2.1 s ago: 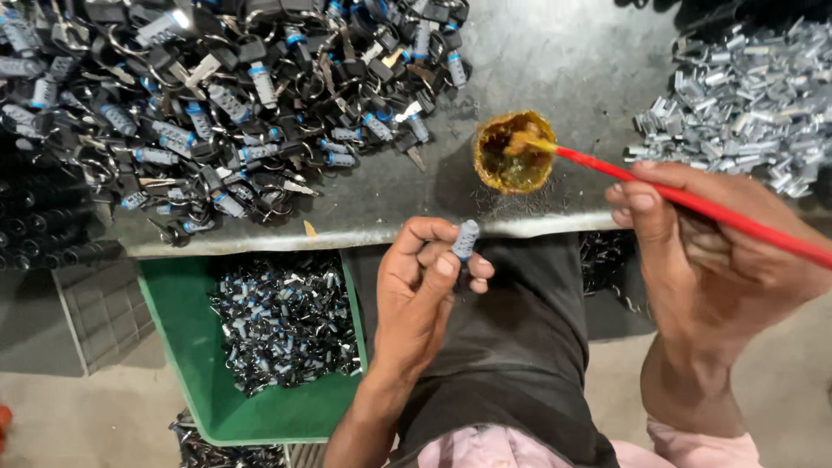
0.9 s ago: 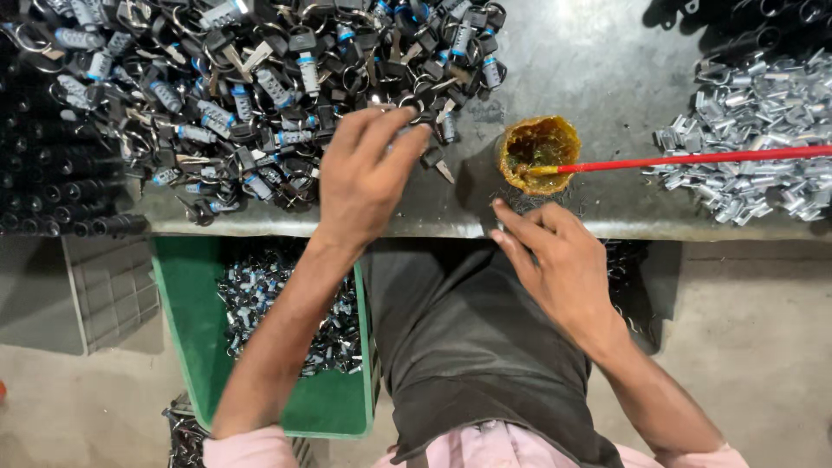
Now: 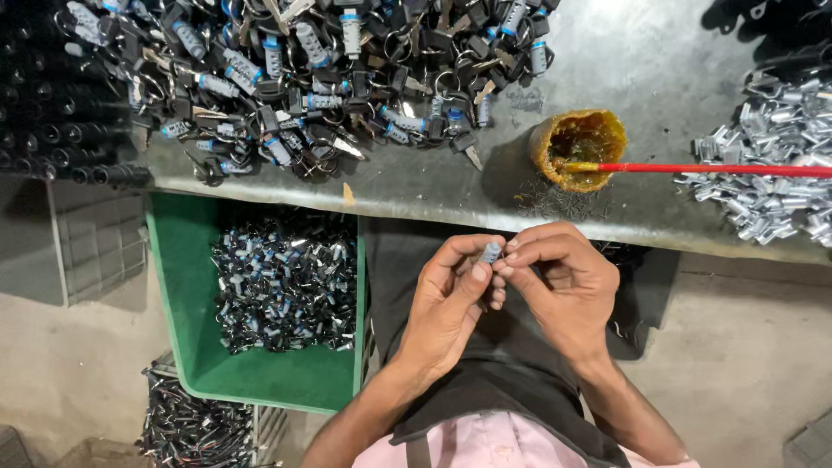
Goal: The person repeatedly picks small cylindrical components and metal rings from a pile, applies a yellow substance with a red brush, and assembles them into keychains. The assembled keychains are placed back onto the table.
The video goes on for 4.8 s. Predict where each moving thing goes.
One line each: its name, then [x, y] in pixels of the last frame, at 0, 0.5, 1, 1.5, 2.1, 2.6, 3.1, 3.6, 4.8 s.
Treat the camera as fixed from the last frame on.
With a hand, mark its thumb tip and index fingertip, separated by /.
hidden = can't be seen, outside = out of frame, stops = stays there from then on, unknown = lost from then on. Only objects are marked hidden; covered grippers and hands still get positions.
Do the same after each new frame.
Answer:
red-handled brush: [702, 168] [702, 168] [720, 208] [717, 185] stops
grey-blue lock cylinder with key: [489, 255] [510, 275] [529, 176] hidden hidden hidden hidden hidden hidden
grey-blue lock cylinder with key: [404, 121] [404, 121] [404, 121] [404, 121] [383, 153] [474, 241] [491, 262] [503, 278] [516, 276]
left hand: [480, 267]/[493, 248] [496, 288]/[512, 263] [499, 193]/[514, 188] [419, 206]/[396, 191] [388, 157]/[375, 135] [469, 257]/[479, 228] [484, 274]/[472, 261] [498, 284]/[488, 274] [515, 280]/[506, 277]
right hand: [507, 266]/[517, 256] [553, 277]/[582, 214] [734, 192]/[728, 187] [611, 225]/[613, 202] [501, 218]/[514, 181] [504, 255]/[517, 248] [502, 271]/[517, 263] [514, 285]/[540, 246] [528, 290]/[551, 278]

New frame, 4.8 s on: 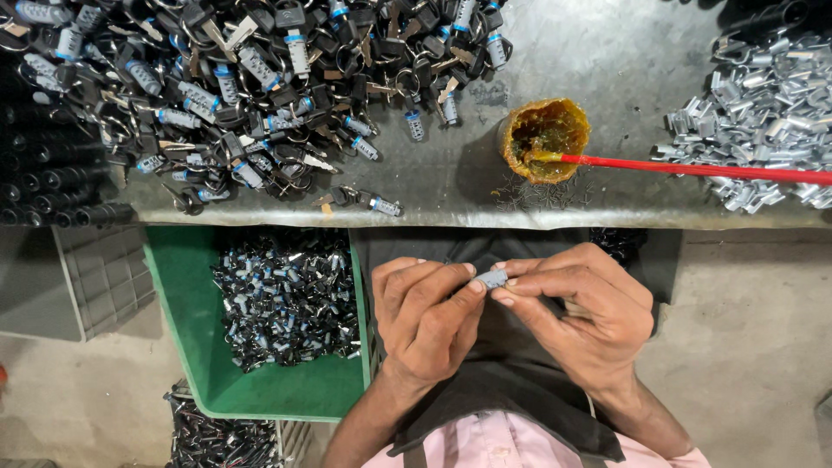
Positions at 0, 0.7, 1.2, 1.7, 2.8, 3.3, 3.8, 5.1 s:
red-handled brush: [682, 168] [697, 198] [702, 213] [668, 199] [668, 199] [668, 199] [668, 199] [694, 195]
grey-blue lock cylinder with key: [490, 279] [475, 240] [505, 196] hidden hidden hidden hidden hidden
grey-blue lock cylinder with key: [385, 205] [385, 205] [385, 205] [385, 205] [451, 236] [444, 203] [463, 244] [502, 177]
left hand: [488, 285]/[475, 284] [469, 246]/[459, 236] [499, 213]/[487, 204] [316, 297]/[319, 277] [454, 242]/[469, 227] [455, 204]/[445, 191] [458, 258]/[467, 234] [474, 191]/[490, 186]
right hand: [503, 293]/[524, 280] [667, 167]/[673, 169] [734, 209]/[734, 201] [532, 253]/[527, 224] [493, 246]/[499, 236] [493, 238]/[503, 232] [479, 256]/[487, 247] [712, 188]/[699, 185]

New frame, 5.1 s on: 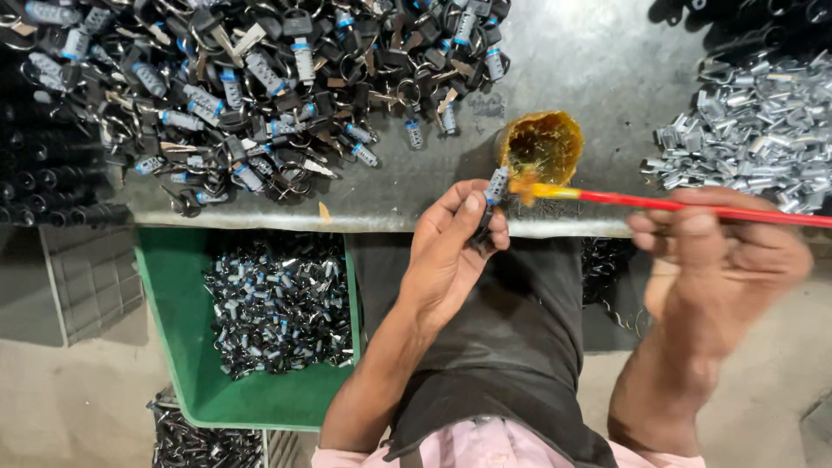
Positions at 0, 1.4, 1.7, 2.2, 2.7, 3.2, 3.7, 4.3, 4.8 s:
red-handled brush: [676, 207] [663, 199] [663, 199] [663, 199] [663, 199] [663, 199] [696, 210] [709, 213] [622, 233]
grey-blue lock cylinder with key: [413, 134] [458, 252] [472, 255] [475, 259] [478, 265] [499, 310] [475, 239] [506, 216] hidden
left hand: [470, 201]/[486, 196] [453, 263]/[469, 240] [464, 265]/[482, 249] [463, 265]/[487, 250] [470, 274]/[489, 250] [482, 305]/[511, 298] [460, 255]/[462, 235] [480, 226]/[497, 215] [347, 299]/[329, 301]
right hand: [692, 201]/[681, 198] [481, 269]/[491, 258] [490, 267]/[497, 256] [493, 274]/[503, 262] [493, 279]/[505, 271] [494, 326]/[531, 275] [669, 190]/[669, 186] [701, 198]/[695, 190] [508, 262]/[506, 230]

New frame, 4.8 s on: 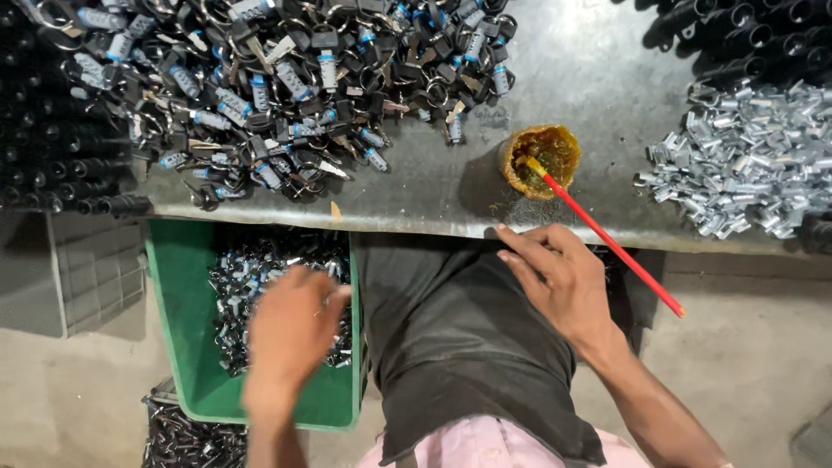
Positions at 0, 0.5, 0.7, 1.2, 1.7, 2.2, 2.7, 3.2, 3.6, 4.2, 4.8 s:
grey-blue lock cylinder with key: [376, 160] [376, 160] [376, 160] [376, 160] [376, 160] [278, 193] [179, 226] [185, 212] [206, 181] [408, 278] [452, 260]
left hand: [348, 292]/[330, 295] [464, 199]/[458, 186] [470, 167]/[461, 154] [453, 159]/[441, 145] [418, 251]/[422, 221] [377, 199]/[378, 170] [157, 229]/[181, 211] [153, 218]/[183, 193] [181, 188]/[196, 162] [399, 292]/[417, 269] [441, 276]/[453, 256]
right hand: [504, 260]/[504, 230] [486, 237]/[485, 219] [501, 248]/[504, 240] [529, 297]/[532, 300] [496, 283]/[502, 291] [553, 356]/[560, 363] [86, 103]/[67, 79] [79, 44]/[78, 24] [156, 76]/[142, 59] [478, 352]/[491, 355] [464, 278]/[474, 269]

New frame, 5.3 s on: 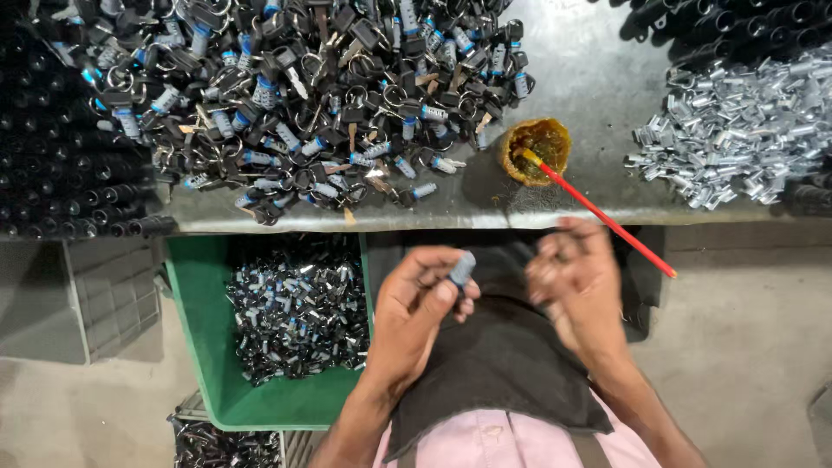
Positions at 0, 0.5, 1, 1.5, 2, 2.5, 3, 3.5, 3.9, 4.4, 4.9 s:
red-handled brush: [598, 213] [615, 190] [675, 200] [630, 175] [630, 175] [630, 175] [630, 175] [630, 175] [670, 184] [675, 196] [639, 144]
grey-blue lock cylinder with key: [462, 269] [492, 198] [488, 188] [406, 284] hidden hidden hidden hidden hidden hidden hidden
grey-blue lock cylinder with key: [422, 191] [422, 191] [422, 191] [422, 191] [420, 195] [453, 248] [464, 250] [457, 238] [499, 198] [473, 246] hidden
grey-blue lock cylinder with key: [443, 165] [443, 165] [443, 165] [443, 165] [443, 165] [443, 165] [443, 165] [443, 165] [443, 165] [443, 165] [439, 197]
left hand: [448, 281]/[458, 259] [473, 207]/[483, 200] [470, 195]/[483, 193] [401, 283]/[419, 272] [422, 199]/[411, 187] [445, 261]/[454, 240] [452, 257]/[466, 244] [451, 253]/[453, 234] [483, 210]/[495, 202] [455, 251]/[479, 225] [431, 164]/[435, 151]
right hand: [532, 260]/[557, 218] [586, 179]/[608, 160] [657, 189]/[651, 191] [551, 220]/[549, 205] [484, 240]/[479, 212] [472, 261]/[478, 251] [481, 261]/[484, 250] [583, 196]/[619, 154] [635, 171]/[638, 165] [639, 179]/[640, 174] [528, 231]/[526, 210]

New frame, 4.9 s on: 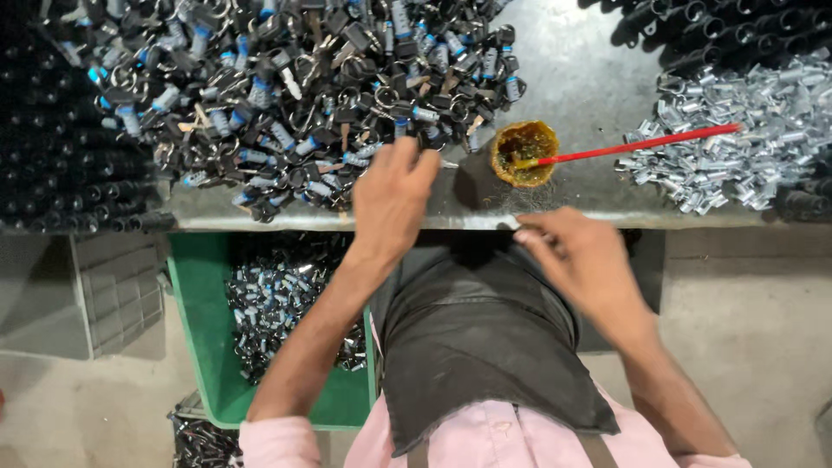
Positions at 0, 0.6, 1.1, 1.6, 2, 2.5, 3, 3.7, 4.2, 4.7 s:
red-handled brush: [629, 146] [629, 146] [629, 146] [629, 146] [629, 146] [629, 146] [631, 184] [632, 163] stops
grey-blue lock cylinder with key: [436, 203] [432, 240] [446, 243] [468, 206] [466, 230] [479, 251] [487, 207] hidden hidden hidden
grey-blue lock cylinder with key: [402, 172] [402, 172] [402, 172] [402, 172] [402, 172] [402, 172] [402, 172] [402, 172] [430, 204] [460, 240]
left hand: [430, 169]/[434, 157] [427, 241]/[437, 235] [474, 247]/[473, 247] [473, 211]/[463, 207] [458, 238]/[466, 226] [471, 249]/[486, 240] [473, 214]/[483, 207] [350, 308]/[352, 296] [402, 184]/[408, 162] [457, 250]/[463, 229]
right hand: [524, 235]/[522, 215] [496, 240]/[493, 223] [487, 255]/[493, 247] [495, 231]/[499, 223] [481, 244]/[489, 237] [509, 251]/[533, 213] [615, 174]/[616, 164] [494, 263]/[486, 237] [466, 238]/[451, 221] [487, 256]/[493, 248]

